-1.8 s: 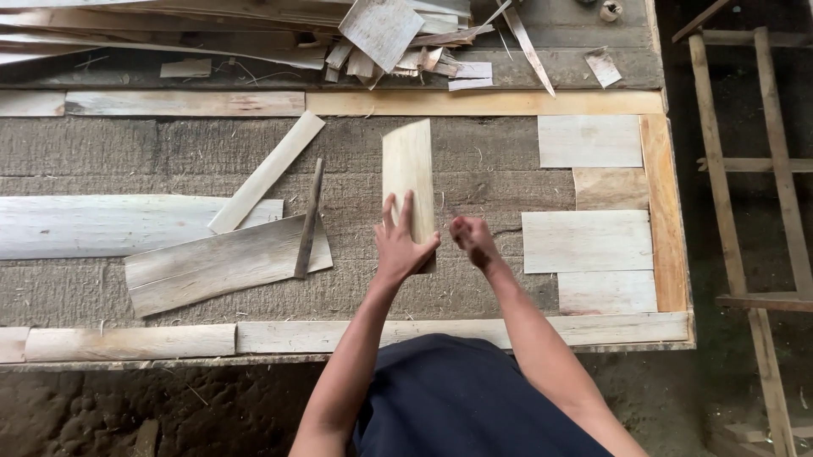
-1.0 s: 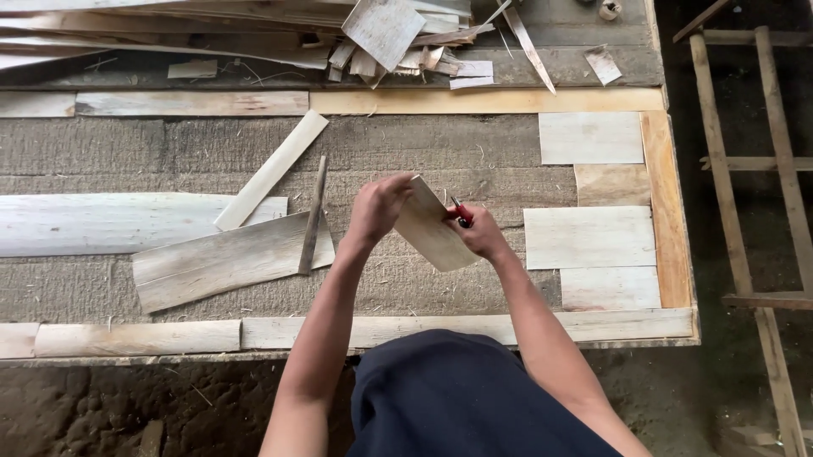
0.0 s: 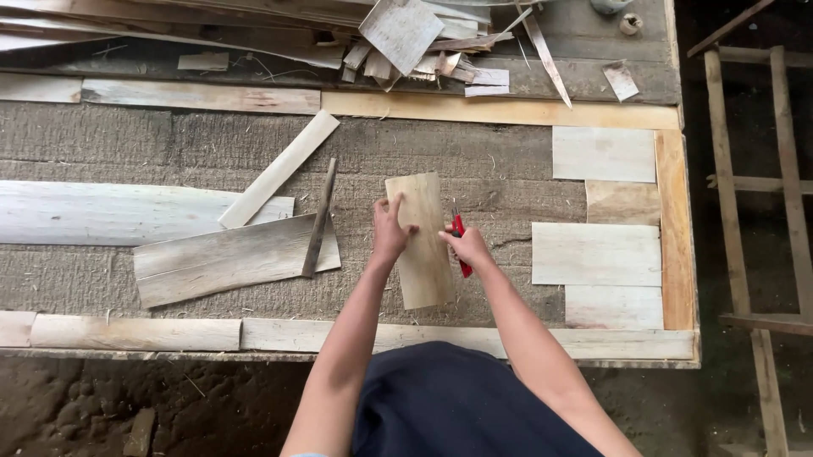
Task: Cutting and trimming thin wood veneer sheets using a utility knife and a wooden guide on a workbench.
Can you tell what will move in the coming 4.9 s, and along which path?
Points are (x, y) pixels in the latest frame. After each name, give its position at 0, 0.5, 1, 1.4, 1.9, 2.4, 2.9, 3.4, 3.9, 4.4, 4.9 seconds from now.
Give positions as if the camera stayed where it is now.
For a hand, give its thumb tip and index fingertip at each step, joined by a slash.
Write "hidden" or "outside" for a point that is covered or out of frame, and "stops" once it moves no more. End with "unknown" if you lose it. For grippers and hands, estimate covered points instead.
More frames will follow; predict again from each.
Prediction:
short pale veneer sheet: (419, 240) (413, 237) (413, 238) (413, 239) (416, 235) (410, 205) (407, 214) stops
red utility knife: (460, 239) (466, 226) (451, 219) (449, 242) (456, 241) (462, 237) (448, 240) (448, 230) (451, 215) (429, 184) (432, 205)
left hand: (419, 228)/(402, 195) (423, 236)/(420, 196) (423, 240)/(419, 197) (415, 258)/(405, 236) (380, 249)/(390, 222) (396, 202)/(389, 195) (408, 209)/(399, 189) (426, 233)/(423, 197) (426, 237)/(424, 194) (423, 236)/(421, 195) (421, 230)/(423, 197)
right hand: (439, 236)/(447, 233) (450, 227)/(455, 226) (440, 235)/(448, 232) (429, 257)/(446, 252) (438, 243)/(442, 240) (435, 241)/(441, 233) (423, 234)/(430, 235) (424, 227)/(433, 229) (435, 222)/(442, 230) (417, 195)/(429, 199) (423, 213)/(434, 217)

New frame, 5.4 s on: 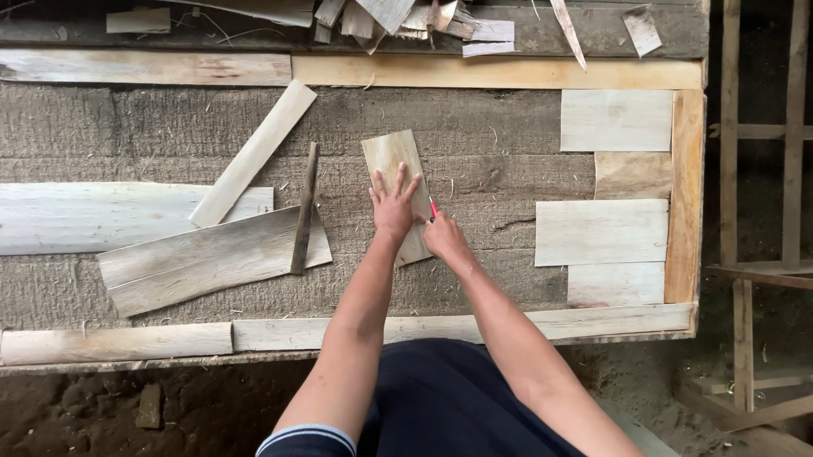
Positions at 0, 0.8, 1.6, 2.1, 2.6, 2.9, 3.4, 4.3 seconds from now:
short pale veneer sheet: (401, 197) (399, 195) (402, 193) (405, 196) (405, 198) (395, 203) (363, 195) (460, 248)
red utility knife: (434, 211) (439, 230) (449, 258) (456, 275) (458, 247) (438, 255) (450, 249) (553, 237)
left hand: (423, 223)/(420, 178) (423, 219)/(418, 176) (423, 217)/(420, 174) (410, 219)/(398, 176) (417, 267)/(419, 244) (415, 279)/(411, 234) (357, 243)/(364, 225) (390, 238)/(376, 223)
right hand: (423, 225)/(434, 226) (430, 244)/(440, 244) (438, 276)/(447, 274) (445, 288)/(452, 290) (442, 258)/(448, 256) (420, 263)/(426, 256) (440, 240)/(437, 242) (523, 239)/(539, 239)

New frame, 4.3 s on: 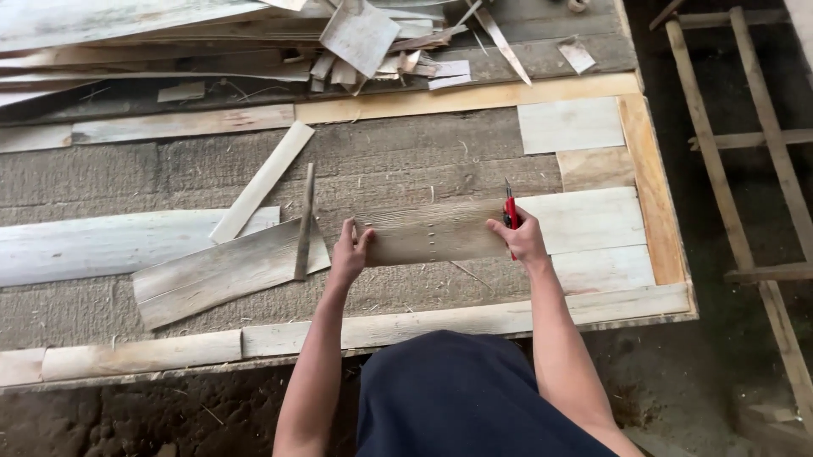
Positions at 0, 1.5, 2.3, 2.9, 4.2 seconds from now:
short pale veneer sheet: (433, 234) (504, 179) stops
red utility knife: (512, 213) (569, 160) stops
left hand: (372, 230)/(360, 221) (462, 192)/(443, 176) (462, 190)/(444, 172) stops
right hand: (486, 219)/(501, 218) (556, 170)/(560, 164) stops

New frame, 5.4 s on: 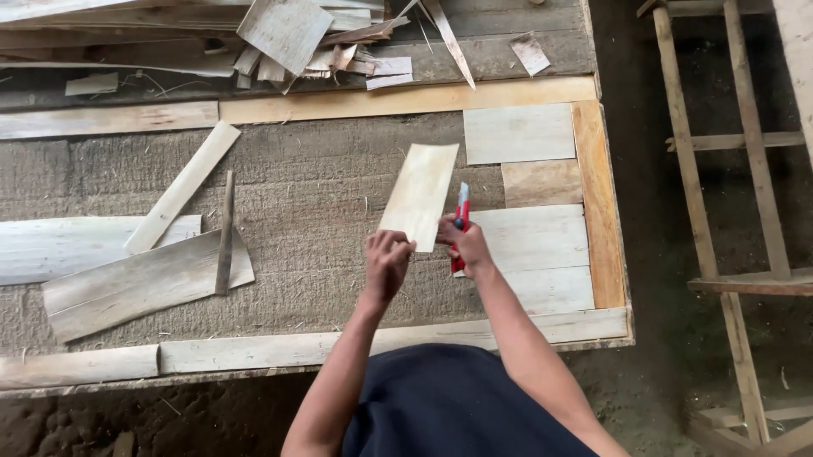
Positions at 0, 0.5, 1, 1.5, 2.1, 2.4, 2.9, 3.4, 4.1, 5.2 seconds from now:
short pale veneer sheet: (420, 198) (395, 233) (381, 258) (403, 259) (402, 232) (418, 209) (445, 186) stops
red utility knife: (460, 226) (456, 240) (467, 248) (482, 257) (484, 245) (499, 217) (519, 189) stops
left hand: (412, 244)/(413, 250) (367, 236)/(357, 225) (322, 230)/(319, 233) (341, 265)/(340, 261) (347, 244)/(329, 222) (374, 225)/(351, 196) (405, 205)/(383, 178) stops
right hand: (437, 223)/(440, 222) (437, 256)/(441, 244) (439, 262)/(449, 250) (480, 235)/(465, 250) (462, 244)/(473, 238) (481, 222)/(489, 213) (506, 195)/(507, 193) stops

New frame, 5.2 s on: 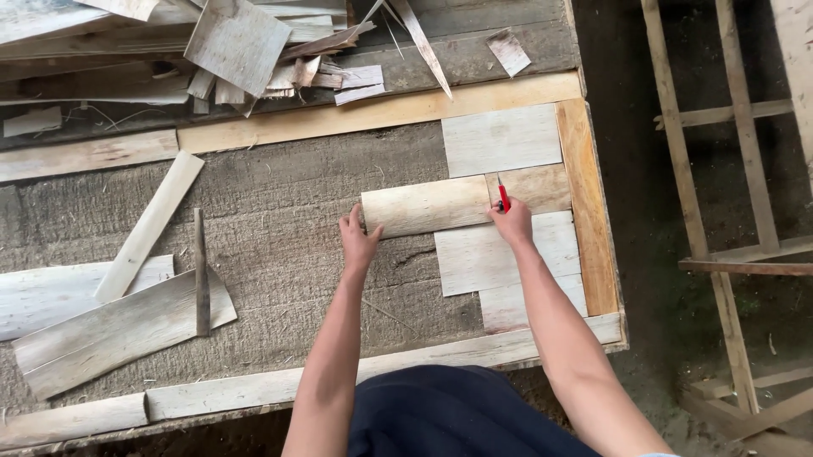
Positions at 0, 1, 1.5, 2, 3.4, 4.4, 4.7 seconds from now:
red utility knife: (503, 198) (421, 288) (382, 308) (335, 321) (256, 332) (220, 329) (232, 324)
wide grayish veneer sheet: (124, 331) (124, 331) (124, 331) (124, 331) (133, 303) (138, 296) (147, 293)
dark tapered wooden stick: (201, 272) (201, 272) (201, 272) (206, 262) (46, 241) stops
left hand: (383, 228)/(359, 205) (349, 331)/(347, 320) (251, 347)/(237, 336) (212, 317)/(193, 308) (141, 265)/(139, 256) (120, 279)/(122, 267) (136, 288)/(138, 288)
right hand: (489, 211)/(491, 207) (411, 305)/(416, 300) (374, 326)/(381, 326) (326, 336)/(335, 339) (224, 333)/(243, 337) (185, 352)/(205, 332) (192, 345)/(213, 326)

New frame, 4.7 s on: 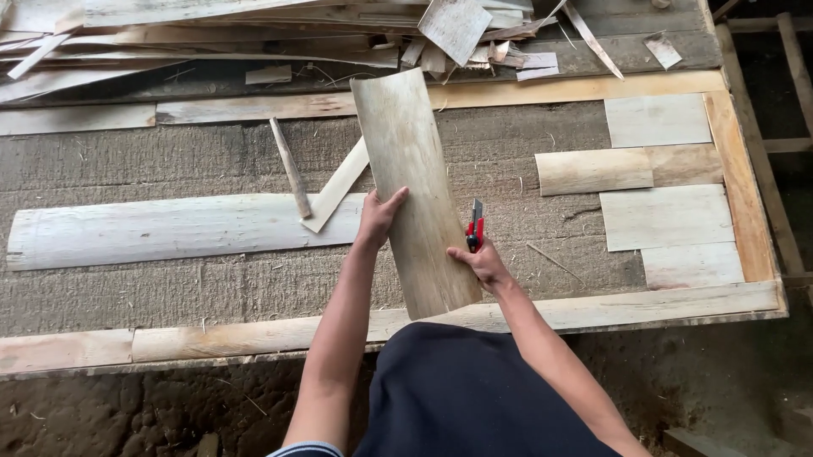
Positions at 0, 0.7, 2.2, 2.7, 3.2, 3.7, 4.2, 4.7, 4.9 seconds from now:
red utility knife: (476, 231) (511, 245) (517, 256) (529, 251) (549, 248) (522, 198) (524, 229) (558, 218) (559, 227)
wide grayish veneer sheet: (415, 194) (398, 211) (413, 232) (415, 246) (415, 246) (417, 247) (417, 238) (428, 216) (430, 223)
narrow pale wooden guide strip: (339, 183) (339, 183) (350, 131) (387, 188) (366, 224) (344, 222) (320, 199) (256, 194) (266, 207)
left hand: (412, 187)/(404, 192) (407, 236)/(396, 230) (332, 194)/(313, 161) (350, 217)/(358, 199) (347, 255)/(345, 243) (335, 262)/(330, 255) (329, 239)/(325, 242) (316, 212)/(312, 216) (324, 238)/(317, 227)
right hand: (439, 247)/(452, 236) (489, 234)/(496, 242) (500, 247)/(507, 243) (516, 253)/(519, 253) (544, 260)/(548, 258) (497, 202)/(504, 200) (501, 242)/(511, 237) (533, 217)/(536, 215) (535, 227)/(537, 222)

